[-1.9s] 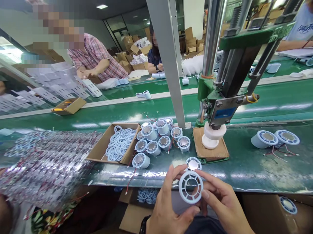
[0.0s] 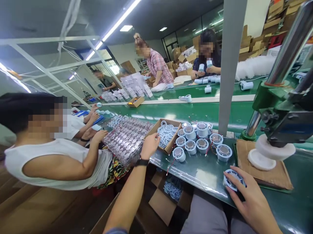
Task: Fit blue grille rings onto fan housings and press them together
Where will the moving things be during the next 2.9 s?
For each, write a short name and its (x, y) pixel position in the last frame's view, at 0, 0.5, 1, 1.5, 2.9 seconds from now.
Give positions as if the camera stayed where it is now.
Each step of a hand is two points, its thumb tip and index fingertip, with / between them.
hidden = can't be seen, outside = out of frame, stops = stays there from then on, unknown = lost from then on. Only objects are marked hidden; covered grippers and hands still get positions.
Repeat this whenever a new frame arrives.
left hand: (161, 136)/(159, 134) (156, 127)/(155, 126) (224, 186)/(227, 187) (238, 223)/(225, 183) (231, 218)/(217, 182)
right hand: (228, 184)/(222, 174) (228, 185)/(224, 174) (233, 196)/(224, 179) (241, 196)/(238, 177) (252, 199)/(235, 186)

